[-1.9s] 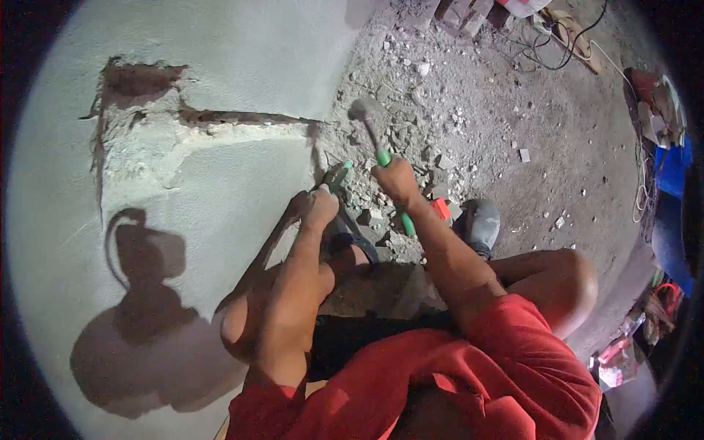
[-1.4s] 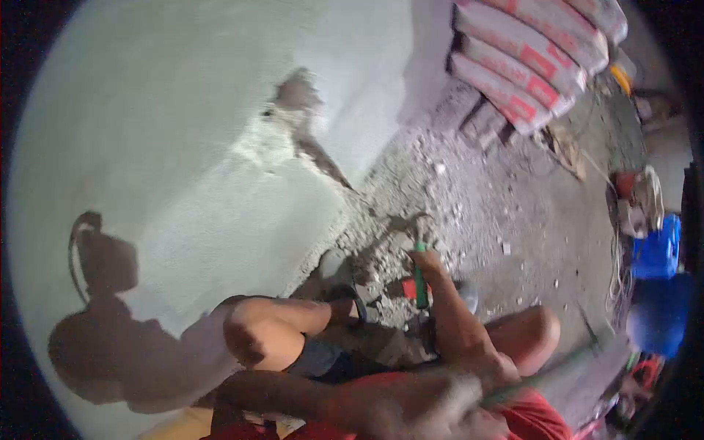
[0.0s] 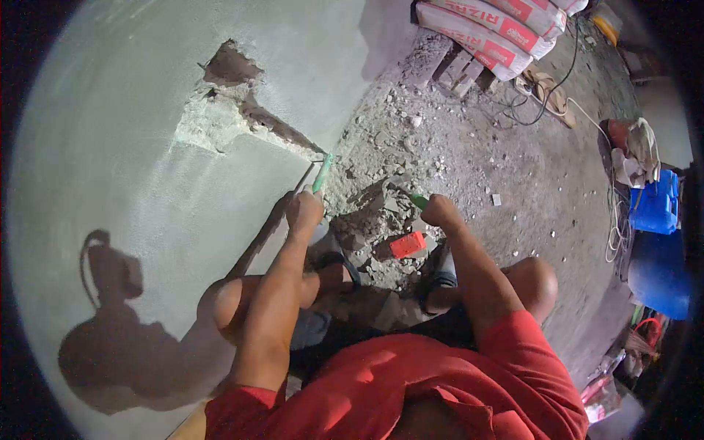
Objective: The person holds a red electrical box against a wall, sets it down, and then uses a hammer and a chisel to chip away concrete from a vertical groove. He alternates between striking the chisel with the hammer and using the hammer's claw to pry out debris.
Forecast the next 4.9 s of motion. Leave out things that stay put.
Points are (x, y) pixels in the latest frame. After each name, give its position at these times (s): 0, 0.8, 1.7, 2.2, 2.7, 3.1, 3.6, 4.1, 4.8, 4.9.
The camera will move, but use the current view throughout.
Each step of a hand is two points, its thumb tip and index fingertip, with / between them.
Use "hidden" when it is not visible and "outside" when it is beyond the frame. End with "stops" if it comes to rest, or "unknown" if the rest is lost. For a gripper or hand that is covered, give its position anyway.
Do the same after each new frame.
claw hammer with green handle: (419, 201) (378, 164) (364, 163) (365, 155) (384, 187) (381, 184) (359, 179) (372, 199) (388, 171) (399, 167)
chisel with green pipe handle: (320, 179) (312, 170) (310, 170) (309, 172) (336, 190) (315, 171) (313, 176) (313, 171) (329, 174) (330, 171)
left hand: (319, 189)/(311, 190) (311, 181)/(304, 185) (307, 183)/(301, 189) (311, 190)/(303, 189) (328, 198)/(319, 199) (316, 182)/(308, 190) (316, 187)/(312, 197) (317, 183)/(312, 192) (330, 180)/(318, 186) (333, 177)/(321, 185)
right hand: (428, 209)/(431, 205) (367, 167)/(371, 173) (350, 171)/(358, 171) (353, 162)/(360, 165) (377, 190)/(383, 199) (372, 188)/(378, 194) (353, 187)/(361, 184) (362, 199)/(368, 199) (383, 168)/(382, 181) (391, 163)/(386, 176)

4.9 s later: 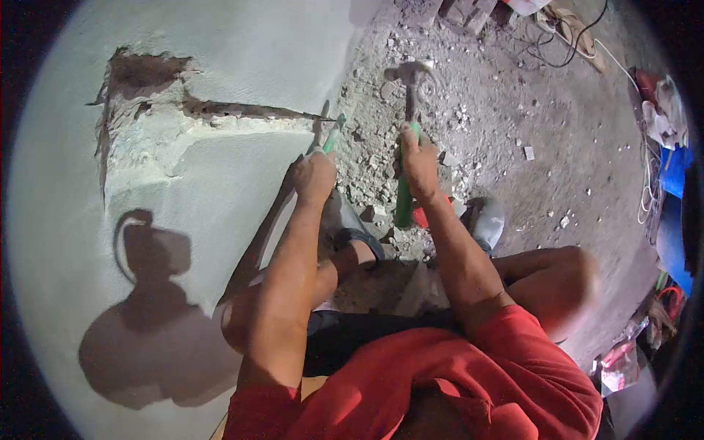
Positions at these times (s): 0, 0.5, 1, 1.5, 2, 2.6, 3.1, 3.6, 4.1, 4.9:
claw hammer with green handle: (412, 130) (362, 163) (385, 161) (369, 165) (393, 132) (435, 107) (426, 119) (425, 110) (421, 110) (395, 144)
chisel with green pipe handle: (330, 142) (334, 143) (339, 135) (338, 136) (337, 132) (350, 114) (338, 133) stops
left hand: (333, 150)/(322, 160) (335, 152)/(328, 162) (339, 147)/(330, 158) (338, 148)/(327, 159) (340, 144)/(329, 155) (361, 125)/(362, 138) (345, 141)/(332, 151) (346, 141)/(334, 151) (345, 141)/(334, 153) (343, 146)/(335, 158)
right hand: (402, 126)/(398, 142) (355, 159)/(358, 176) (376, 152)/(368, 170) (364, 159)/(365, 176) (386, 127)/(380, 150) (431, 101)/(420, 120) (424, 111)/(412, 127) (417, 103)/(406, 122) (412, 105)/(406, 125) (387, 133)/(389, 141)

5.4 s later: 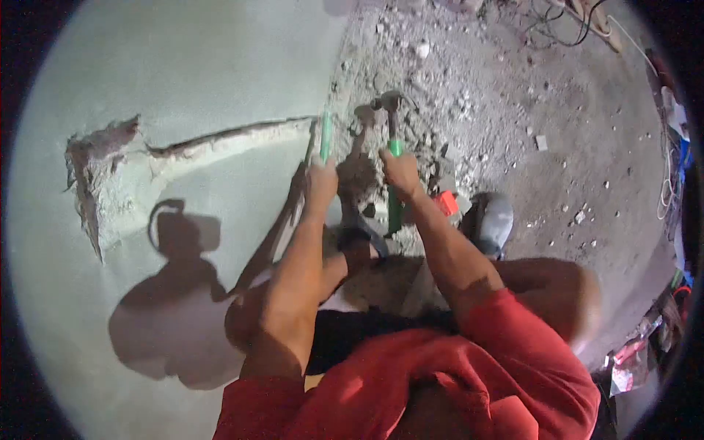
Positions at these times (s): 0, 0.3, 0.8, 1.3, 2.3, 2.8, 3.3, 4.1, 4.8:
claw hammer with green handle: (394, 148) (397, 127) (386, 139) (376, 140) (516, 144) (532, 259) (531, 221) (509, 232) (537, 222)
chisel with green pipe handle: (326, 140) (331, 176) (325, 155) (317, 157) (292, 250) (373, 406) (330, 301) (328, 290) (305, 279)
left hand: (329, 155)/(318, 157) (334, 184)/(321, 183) (327, 168)/(320, 170) (323, 170)/(316, 174) (284, 270)/(270, 253) (337, 415)/(353, 386) (314, 309)/(301, 290) (306, 314)/(297, 280) unknown
right hand: (380, 146)/(385, 161) (384, 130)/(390, 141) (374, 144)/(382, 153) (370, 137)/(376, 156) (514, 173)/(537, 144) (535, 281)/(558, 270) (526, 237)/(554, 236) (528, 257)/(544, 237) (525, 251)/(525, 216)

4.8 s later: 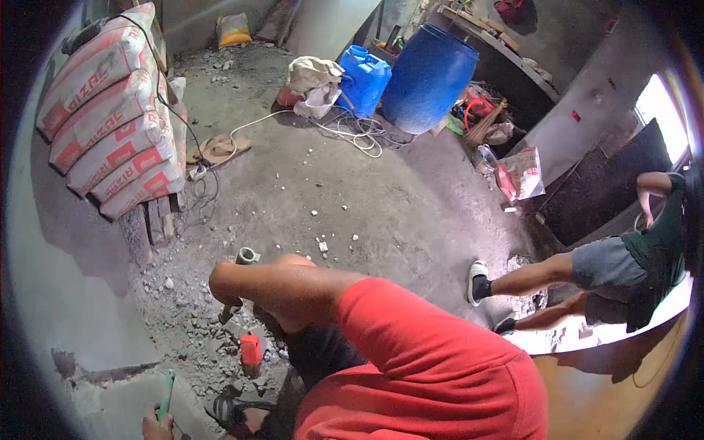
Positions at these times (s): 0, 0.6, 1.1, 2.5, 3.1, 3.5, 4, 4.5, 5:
claw hammer with green handle: (235, 288) (240, 295) (227, 316) (231, 317) (231, 309) (229, 313) (236, 304) (224, 309) (225, 308)
chisel with green pipe handle: (170, 395) (162, 397) (167, 390) hidden hidden hidden hidden outside outside
right hand: (244, 303)/(233, 294) (246, 298)/(249, 277) (232, 317)/(228, 306) (242, 318)/(240, 301) (241, 309)/(242, 294) (242, 310)/(244, 294) (246, 301)/(249, 285) (237, 307)/(240, 290) (238, 305)/(241, 290)

